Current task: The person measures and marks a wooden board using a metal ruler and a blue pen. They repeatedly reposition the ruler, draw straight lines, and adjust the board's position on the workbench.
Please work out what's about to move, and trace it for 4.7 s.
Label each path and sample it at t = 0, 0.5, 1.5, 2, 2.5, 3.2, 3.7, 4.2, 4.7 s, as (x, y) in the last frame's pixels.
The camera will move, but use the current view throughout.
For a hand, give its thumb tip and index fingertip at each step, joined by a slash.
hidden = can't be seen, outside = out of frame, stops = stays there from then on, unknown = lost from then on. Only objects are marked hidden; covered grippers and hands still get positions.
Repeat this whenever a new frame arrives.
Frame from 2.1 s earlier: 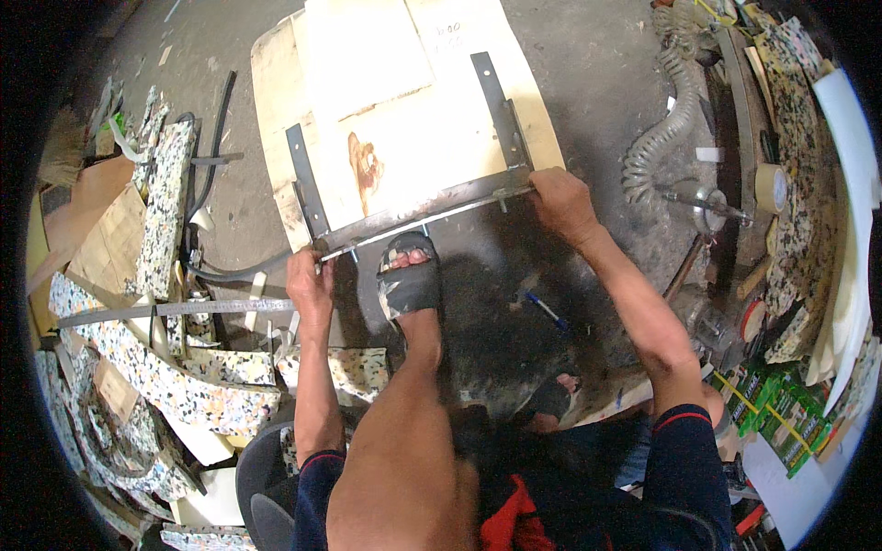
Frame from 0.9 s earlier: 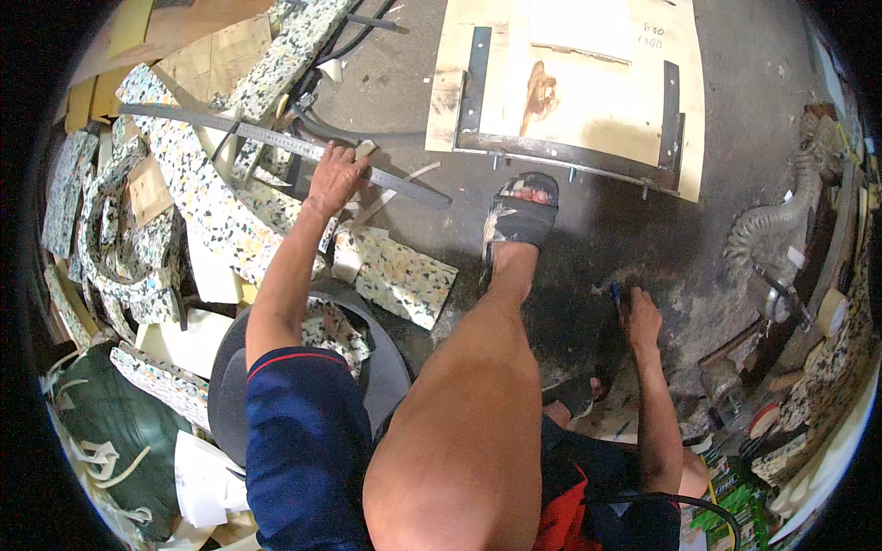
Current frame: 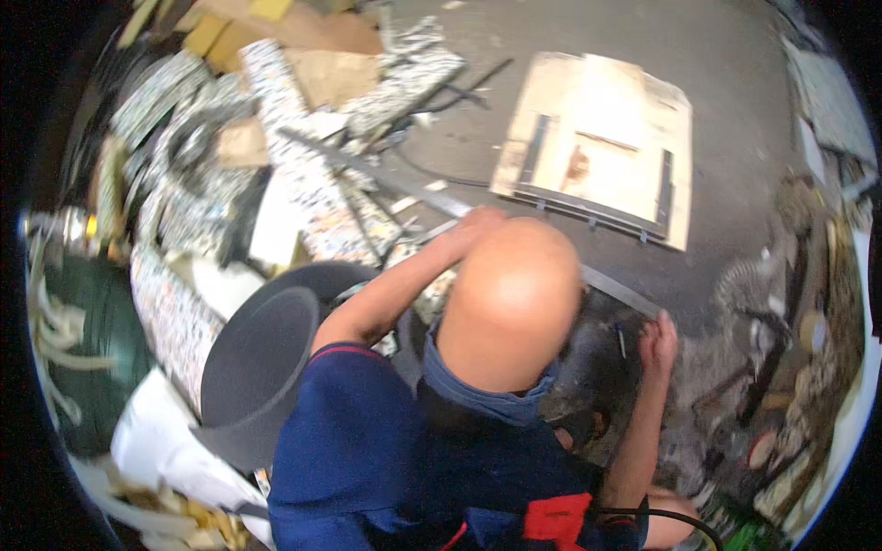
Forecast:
long steel ruler: (452, 207) (459, 275) stops
left hand: (569, 284)/(575, 260) (444, 169)/(447, 184) (485, 145)/(479, 151) (490, 193)/(504, 174) (495, 190)/(499, 181) (495, 190)/(498, 181) (489, 195)/(497, 186) (500, 198)/(505, 188) (496, 189)/(488, 173)
right hand: (662, 310)/(655, 304) (675, 268)/(677, 273) (690, 246)/(690, 251) (647, 252)/(656, 231) (654, 246)/(654, 235) (654, 247)/(652, 236) (658, 246)/(657, 238) (665, 251)/(662, 241) (662, 253)/(667, 236)

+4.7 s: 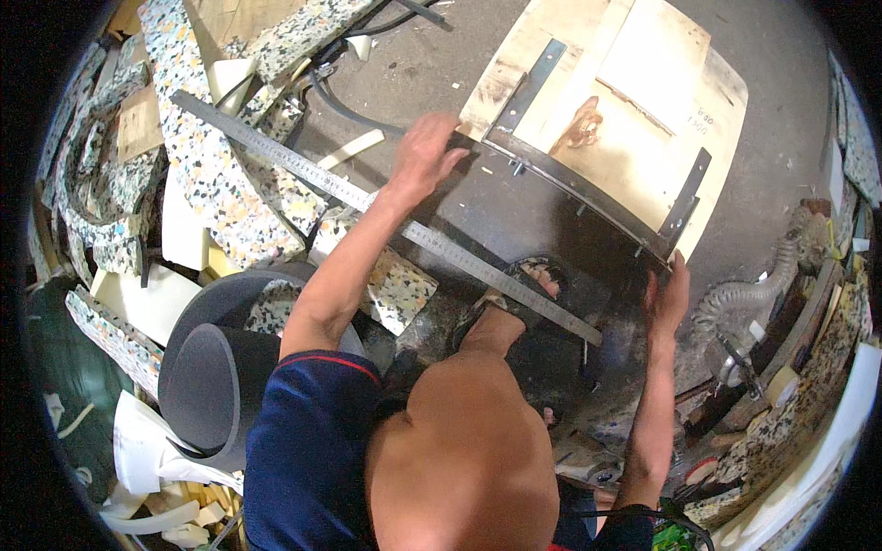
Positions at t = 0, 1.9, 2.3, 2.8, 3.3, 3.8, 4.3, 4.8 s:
long steel ruler: (408, 229) (466, 161) (468, 159) (458, 166) (494, 176) (506, 190) stops
left hand: (466, 145)/(459, 123) (432, 163)/(423, 136) (436, 161)/(428, 134) (439, 167)/(432, 128) (538, 181)/(570, 157) (548, 187)/(588, 172) stops

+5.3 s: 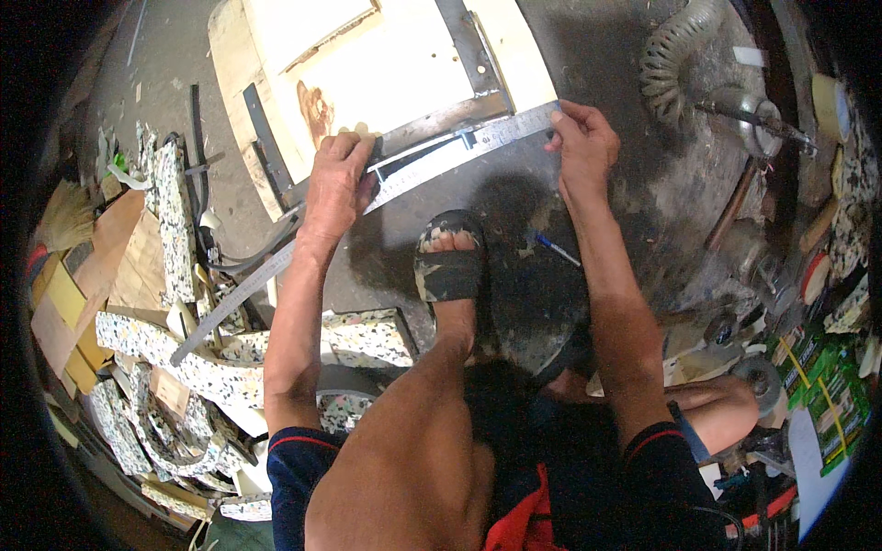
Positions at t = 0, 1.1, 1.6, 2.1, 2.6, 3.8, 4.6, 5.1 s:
long steel ruler: (361, 208) (303, 256) (325, 284) (197, 341) (209, 287) (200, 283) stops
left hand: (366, 176)/(373, 138) (365, 175)/(362, 146) (328, 289)/(348, 270) (209, 318)/(220, 302) (185, 299)/(190, 304) (287, 232)/(273, 214) stops
right hand: (554, 112)/(557, 104) (563, 109)/(567, 96) (667, 179)/(666, 175) (556, 191)/(552, 193) (336, 230)/(338, 228) (307, 211)/(311, 213) (311, 208)/(313, 208) (312, 205)/(314, 208)

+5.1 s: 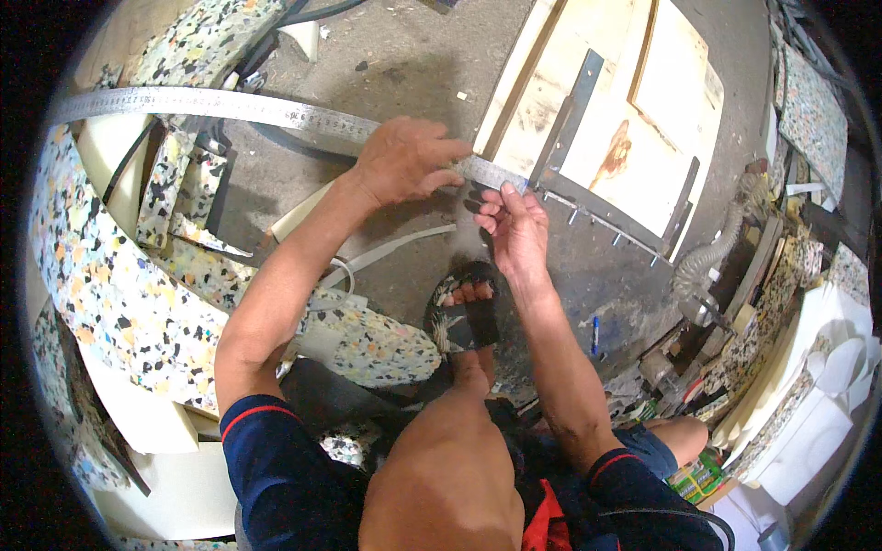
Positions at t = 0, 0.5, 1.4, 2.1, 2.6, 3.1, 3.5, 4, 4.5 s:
long steel ruler: (262, 109) (270, 109) (256, 109) (275, 192) (218, 177) (206, 190) stops
blue pen: (595, 336) (595, 336) (595, 336) (595, 336) (589, 322) (610, 315) (666, 271) (645, 258) (644, 260)
left hand: (454, 179)/(464, 151) (454, 179)/(461, 151) (457, 176)/(459, 153) (423, 255)/(428, 229) (420, 285)/(416, 259) (453, 229)/(457, 198) (512, 191)/(528, 165) (502, 178)/(518, 163) (498, 176)/(511, 163)
right hand: (509, 185)/(500, 186) (510, 182)/(503, 185) (510, 183)/(506, 186) (504, 274)/(501, 275) (581, 331)/(591, 320) (596, 325)/(601, 319) (655, 272)/(669, 257) (653, 254)/(657, 242) (652, 253)/(656, 244)

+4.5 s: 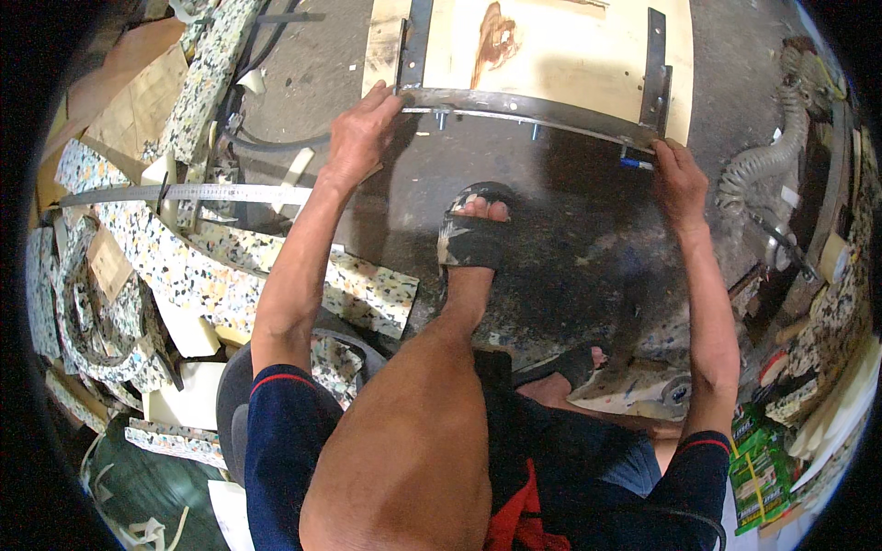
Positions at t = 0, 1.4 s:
blue pen: (638, 164) (667, 153)
left hand: (394, 117)/(397, 101) (440, 156)/(422, 112)
right hand: (660, 157)/(656, 141) (655, 185)/(663, 157)

